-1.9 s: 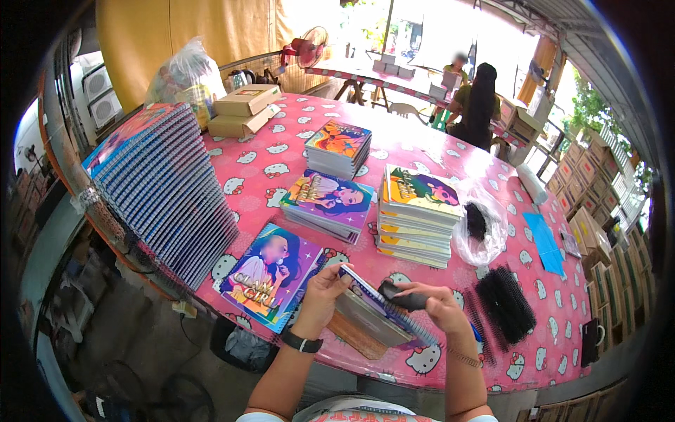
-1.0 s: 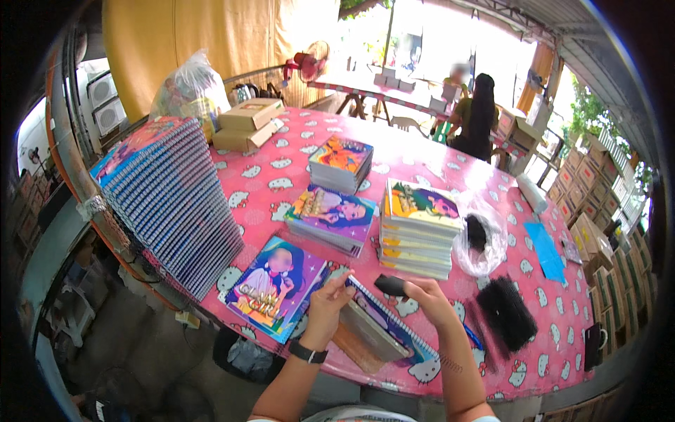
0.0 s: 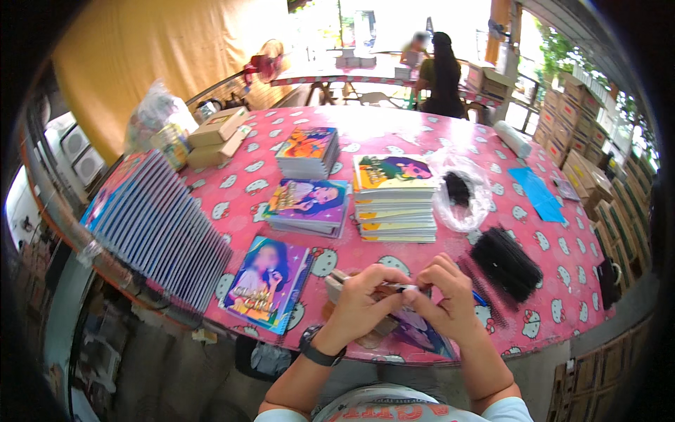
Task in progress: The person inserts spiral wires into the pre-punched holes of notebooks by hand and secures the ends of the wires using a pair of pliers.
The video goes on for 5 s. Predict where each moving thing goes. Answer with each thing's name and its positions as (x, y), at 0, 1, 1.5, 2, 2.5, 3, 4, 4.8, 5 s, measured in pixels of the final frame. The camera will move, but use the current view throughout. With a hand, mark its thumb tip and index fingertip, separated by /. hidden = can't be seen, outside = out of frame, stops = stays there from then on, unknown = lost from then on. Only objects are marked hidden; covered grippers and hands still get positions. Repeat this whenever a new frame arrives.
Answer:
black half-round rubber pad: (401, 269) (416, 285) (416, 285) (416, 285) (416, 285) (416, 285) (416, 285) (405, 286) (408, 284)
wooden notebook stand: (353, 309) (370, 301) (362, 302) stops
purple Glam Girl notebook: (413, 322) (271, 282) stops
purple Glam Girl notebook: (308, 200) (308, 200) (296, 204) (381, 264) (369, 293) (367, 297) (364, 292) stops
black spiral wire: (430, 311) (304, 288) stops
black spiral wire: hidden hidden hidden hidden hidden (484, 289) (446, 328) (448, 334) (449, 335)
left hand: (407, 296)/(401, 280) (301, 232)/(282, 208) (257, 205)/(248, 201) (328, 279)/(314, 263) (338, 272)/(333, 259) (322, 259)/(321, 248) (405, 319)/(409, 312) (413, 323)/(412, 315) (418, 321)/(414, 314)
right hand: (406, 297)/(418, 285) (405, 314)/(404, 283) (422, 306)/(424, 285) (419, 293)/(422, 274) (403, 329)/(403, 316) (466, 276)/(472, 273) (430, 329)/(427, 315) (402, 300)/(423, 267) (407, 298)/(419, 267)

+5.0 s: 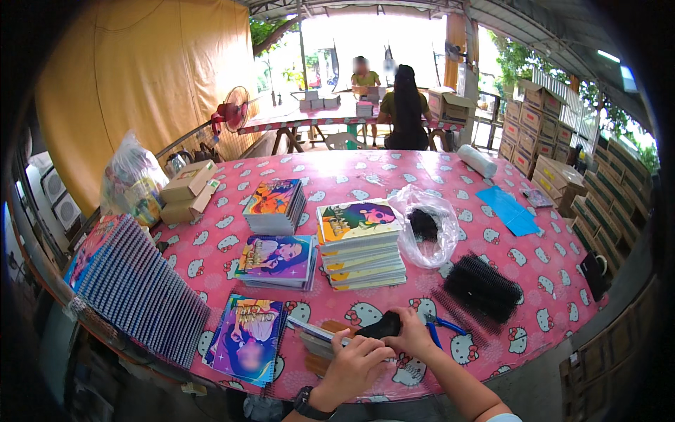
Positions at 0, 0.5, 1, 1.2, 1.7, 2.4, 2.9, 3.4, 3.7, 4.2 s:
black half-round rubber pad: (382, 327) (393, 317) (395, 311) (390, 312) (408, 346) (376, 333) (349, 322) (335, 316) (340, 311) (388, 319)
purple Glam Girl notebook: (332, 340) (334, 340) (336, 336) (332, 338) (341, 346) (354, 346) (353, 341) (354, 341) (355, 339) (366, 344)
black spiral wire: (426, 373) (429, 374) (424, 368) (425, 368) (427, 370) (411, 355) (377, 344) (370, 338) (367, 335) (375, 341)
left hand: (393, 363)/(389, 357) (392, 363)/(389, 355) (390, 361)/(387, 350) (389, 363)/(386, 349) (363, 355)/(352, 340) (329, 342)/(308, 320) (319, 332)/(295, 310) (307, 330)/(295, 311) (307, 327)/(296, 309) (317, 326)/(314, 310)
right hand: (383, 339)/(391, 308) (391, 349)/(383, 333) (395, 334)/(386, 303) (391, 331)/(384, 307) (409, 351)/(387, 337) (373, 336)/(366, 326) (364, 324)/(355, 319) (343, 314)/(339, 312) (335, 309)/(330, 307) (386, 325)/(387, 308)

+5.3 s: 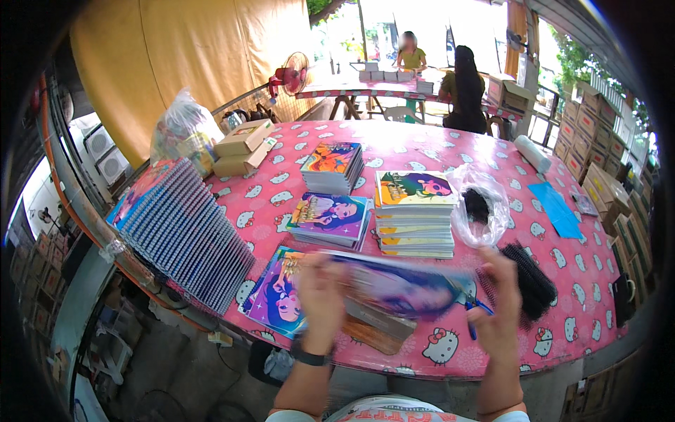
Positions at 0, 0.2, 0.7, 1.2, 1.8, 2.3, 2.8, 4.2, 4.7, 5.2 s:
black half-round rubber pad: (427, 290) (427, 290) (427, 290) (427, 290) (427, 290) (427, 290) (427, 290) (427, 290) (418, 290) (443, 315)
purple Glam Girl notebook: (392, 285) (283, 261) (285, 290) stops
purple Glam Girl notebook: (329, 214) (329, 214) (329, 214) (301, 204) (394, 285) (369, 302) stops
black spiral wire: (401, 263) (319, 281) (318, 299) stops
black spiral wire: hidden hidden hidden hidden hidden hidden (504, 297) (447, 332) (449, 340) (451, 346)
left hand: (331, 272)/(323, 261) (233, 279)/(225, 270) (286, 222)/(280, 220) (268, 203)/(263, 204) (331, 278)/(326, 265) (320, 276)/(323, 259) (347, 278)/(328, 251) (423, 335)/(425, 307) (419, 324)/(418, 317) (414, 322)/(412, 302)
right hand: (466, 299)/(482, 263) (469, 296)/(475, 273) (442, 314)/(445, 303) (455, 315)/(458, 305) (424, 327)/(425, 313) (460, 311)/(463, 302) (502, 285)/(504, 276) (433, 332)/(428, 316) (414, 309)/(416, 284) (462, 323)/(432, 312)

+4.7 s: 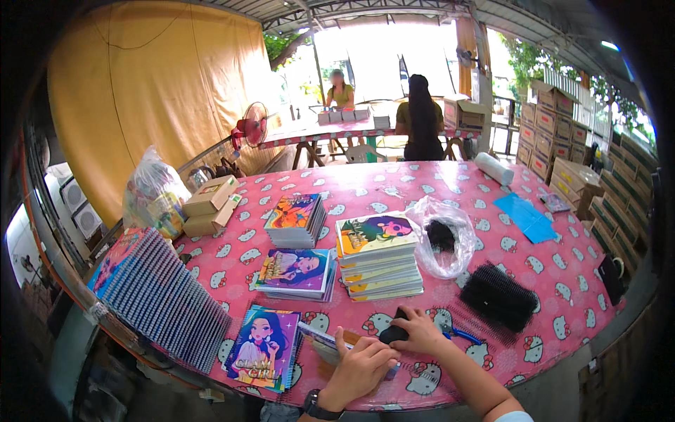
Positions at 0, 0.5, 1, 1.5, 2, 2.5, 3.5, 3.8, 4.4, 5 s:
black half-round rubber pad: (395, 328) (418, 351) (417, 350) (398, 349) (382, 341) (370, 327) (372, 322) (383, 323) stops
wooden notebook stand: (335, 353) (335, 353) (335, 353) (335, 353) (335, 353) (335, 353) (335, 353) (335, 353) (352, 357) (352, 367)
purple Glam Girl notebook: (346, 349) (344, 350) (339, 353) (341, 351) (330, 350) (329, 351) (340, 357) (364, 368) (393, 370) (250, 341)
black spiral wire: (426, 371) (427, 380) (419, 377) (397, 373) (373, 364) (362, 355) (353, 352) (377, 359) (314, 343) (260, 323)
left hand: (396, 363)/(395, 356) (391, 362)/(386, 344) (382, 363)/(372, 334) (371, 362)/(358, 328) (337, 341)/(303, 312) (328, 332)/(311, 312) (335, 337)/(320, 318) (359, 342)/(356, 328) (396, 365)/(389, 355) (181, 304)/(191, 299)
right hand: (394, 347)/(393, 323) (437, 356)/(408, 350) (419, 361)/(402, 342) (413, 361)/(387, 349) (387, 354)/(373, 340) (371, 338)/(367, 324) (370, 337)/(369, 317) (389, 361)/(385, 331) (395, 369)/(402, 356) (480, 322)/(480, 305)

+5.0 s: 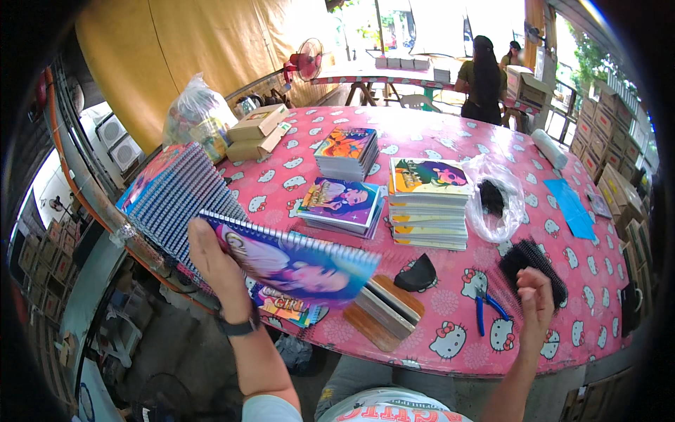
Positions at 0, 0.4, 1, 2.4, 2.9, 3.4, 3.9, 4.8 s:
wooden notebook stand: (383, 312) (383, 312) (411, 312) (401, 307) stops
purple Glam Girl notebook: (290, 262) (295, 273) (302, 271) stops
purple Glam Girl notebook: (340, 200) (340, 200) (342, 199) (410, 285) (422, 275) (394, 297) stops
black spiral wire: (306, 242) (324, 280) (329, 286) stops
left hand: (216, 218)/(228, 215) (337, 256)/(326, 231) (325, 219)/(313, 206) (367, 279)/(362, 267) (375, 282)/(373, 265) (359, 272)/(359, 263) (352, 255)/(355, 248) (339, 251)/(349, 243)
right hand: (520, 292)/(523, 276) (439, 339)/(448, 314) (443, 333)/(447, 310) (455, 304)/(457, 296) (453, 316)/(456, 308) (421, 335)/(427, 319) (399, 336)/(429, 296) (486, 297)/(494, 293)

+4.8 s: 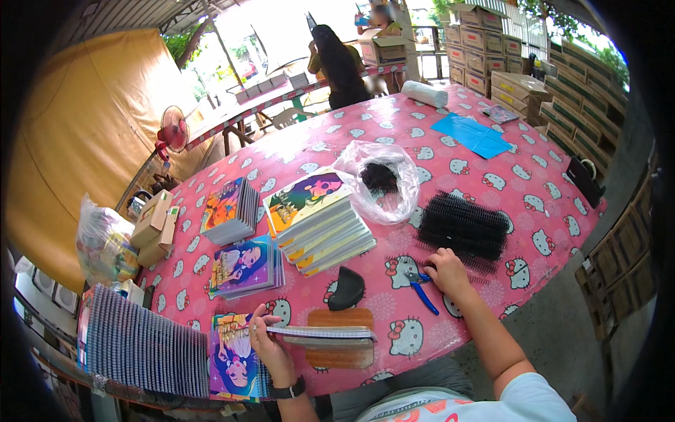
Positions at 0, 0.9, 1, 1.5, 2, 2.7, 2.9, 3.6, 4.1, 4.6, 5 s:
black half-round rubber pad: (347, 289) (347, 289) (347, 289) (347, 289) (350, 291) (392, 308) (399, 317) (369, 337) (356, 332) (341, 324) (341, 327)
black spiral wire: (456, 269) (411, 324) (411, 324) (417, 337) (417, 340) (416, 343) (412, 342) (422, 345) (403, 344) (386, 342) (377, 339)
left hand: (253, 319)/(260, 306) (382, 327)/(371, 314) (381, 328)/(371, 315) (378, 344)/(373, 327) (377, 336)/(373, 324) (373, 339)/(363, 319) (367, 332)/(363, 326) (346, 342)/(331, 320) (350, 344)/(316, 310) (296, 332)/(261, 314) (274, 333)/(262, 317)
right hand: (425, 272)/(431, 263) (396, 328)/(386, 316) (394, 327)/(382, 316) (389, 320)/(373, 303) (361, 307)/(348, 284) (400, 311)/(382, 303) (420, 305)/(390, 308) (384, 326)/(363, 317) (376, 331)/(359, 322) (355, 328)/(339, 319) (347, 322)/(335, 314)

